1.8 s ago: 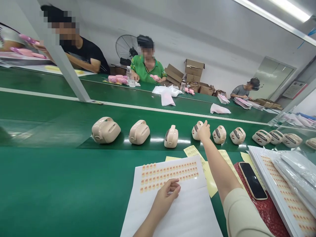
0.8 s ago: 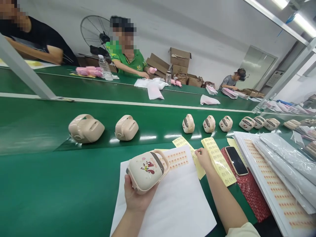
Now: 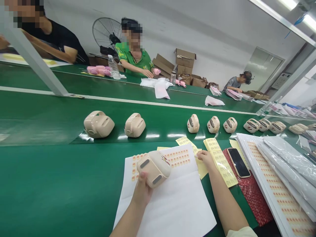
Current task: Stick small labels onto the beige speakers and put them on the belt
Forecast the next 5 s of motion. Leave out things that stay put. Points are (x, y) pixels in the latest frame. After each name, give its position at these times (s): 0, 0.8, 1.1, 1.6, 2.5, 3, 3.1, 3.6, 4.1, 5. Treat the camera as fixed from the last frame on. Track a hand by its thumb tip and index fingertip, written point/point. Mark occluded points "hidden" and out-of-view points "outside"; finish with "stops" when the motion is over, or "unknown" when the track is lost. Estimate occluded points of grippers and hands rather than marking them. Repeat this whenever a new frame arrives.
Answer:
beige speaker with handle: (154, 169) (160, 169) (156, 168) (117, 169) (131, 167) (129, 167) (119, 170) (128, 163) (162, 172) (166, 177)
right hand: (197, 153)/(199, 156) (165, 166)/(167, 170) (173, 151)/(172, 152) (148, 157)/(144, 145) (144, 158)/(153, 153) (149, 152)/(163, 136) (152, 148)/(161, 134) (154, 143)/(156, 136) (161, 162)/(161, 151) (168, 159)/(167, 145)

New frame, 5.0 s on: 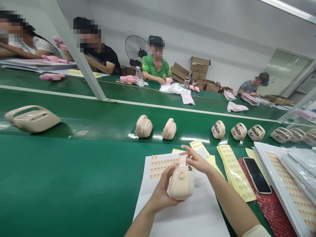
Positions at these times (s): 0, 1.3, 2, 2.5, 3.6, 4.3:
beige speaker with handle: (182, 181) (203, 128) stops
beige speaker with handle: (169, 129) (164, 141) (161, 167) (164, 168) (176, 172) (125, 171)
left hand: (181, 201)/(175, 166) (163, 165)/(173, 161) (141, 169)/(151, 157) (146, 166)/(155, 157) (173, 172)/(167, 160) (113, 172)/(127, 157)
right hand: (183, 163)/(182, 149) (171, 135)/(177, 131) (212, 167)/(212, 169) (210, 168)/(212, 170) (181, 172)/(184, 176) (157, 160)/(154, 148)

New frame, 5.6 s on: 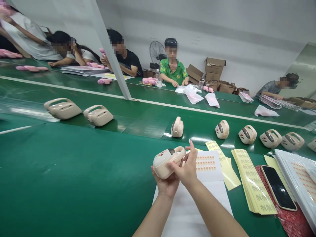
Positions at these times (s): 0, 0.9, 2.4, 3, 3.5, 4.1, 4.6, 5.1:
beige speaker with handle: (168, 163) (161, 160) (193, 173) (192, 175) (185, 168) (182, 167) stops
left hand: (153, 166)/(168, 152) (144, 166)/(160, 151) (196, 189)/(191, 161) (183, 179)/(191, 162) (177, 163)/(187, 158) (174, 161)/(181, 156) (174, 161)/(184, 157) (173, 161)/(182, 153)
right hand: (171, 161)/(186, 144) (172, 150)/(173, 145) (204, 169)/(201, 152) (206, 155)/(206, 147) (197, 173)/(194, 163) (196, 168)/(189, 161) (195, 170)/(189, 163) (197, 168)/(195, 156)

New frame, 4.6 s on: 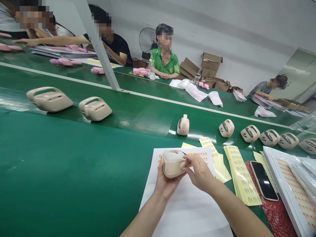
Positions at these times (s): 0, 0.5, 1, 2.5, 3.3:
beige speaker with handle: (174, 163) (173, 162) (169, 165) (198, 154) (209, 125)
beige speaker with handle: (183, 126) (183, 126) (183, 126) (183, 126) (192, 128)
left hand: (165, 157)/(175, 153) (164, 157)/(174, 149) (162, 160)/(169, 150) (183, 168)/(184, 159) (193, 174)/(194, 175)
right hand: (186, 166)/(180, 159) (189, 164)/(187, 152) (181, 176)/(172, 171) (207, 145)/(211, 137) (193, 122)/(203, 113)

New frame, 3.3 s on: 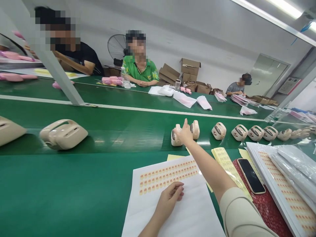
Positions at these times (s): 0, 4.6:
beige speaker with handle: (177, 136) (161, 187)
left hand: (183, 187)/(184, 188) (141, 192)/(153, 181)

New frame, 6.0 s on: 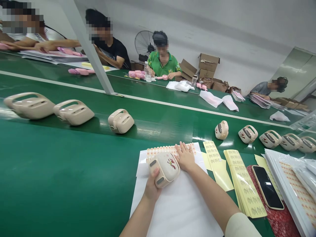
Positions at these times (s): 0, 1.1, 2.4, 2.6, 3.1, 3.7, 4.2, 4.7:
beige speaker with handle: (164, 169) (171, 201) (156, 154) (155, 154) (153, 153) (166, 158) (172, 169) (176, 171)
white sheet of orange stickers: (174, 181) (177, 190) (179, 192) (177, 192) (175, 191) (181, 194) (178, 195) (178, 197)
left hand: (158, 165)/(161, 156) (163, 196)/(178, 185) (144, 152)/(150, 145) (143, 151)/(150, 144) (142, 151)/(151, 145) (158, 155)/(162, 147) (159, 169)/(169, 157) (163, 169)/(170, 159)
right hand: (173, 155)/(175, 146) (179, 158)/(184, 148) (167, 175)/(168, 159) (177, 166)/(181, 154) (194, 157)/(199, 149) (205, 164)/(203, 158) (205, 164)/(200, 164) (203, 174)/(204, 165)

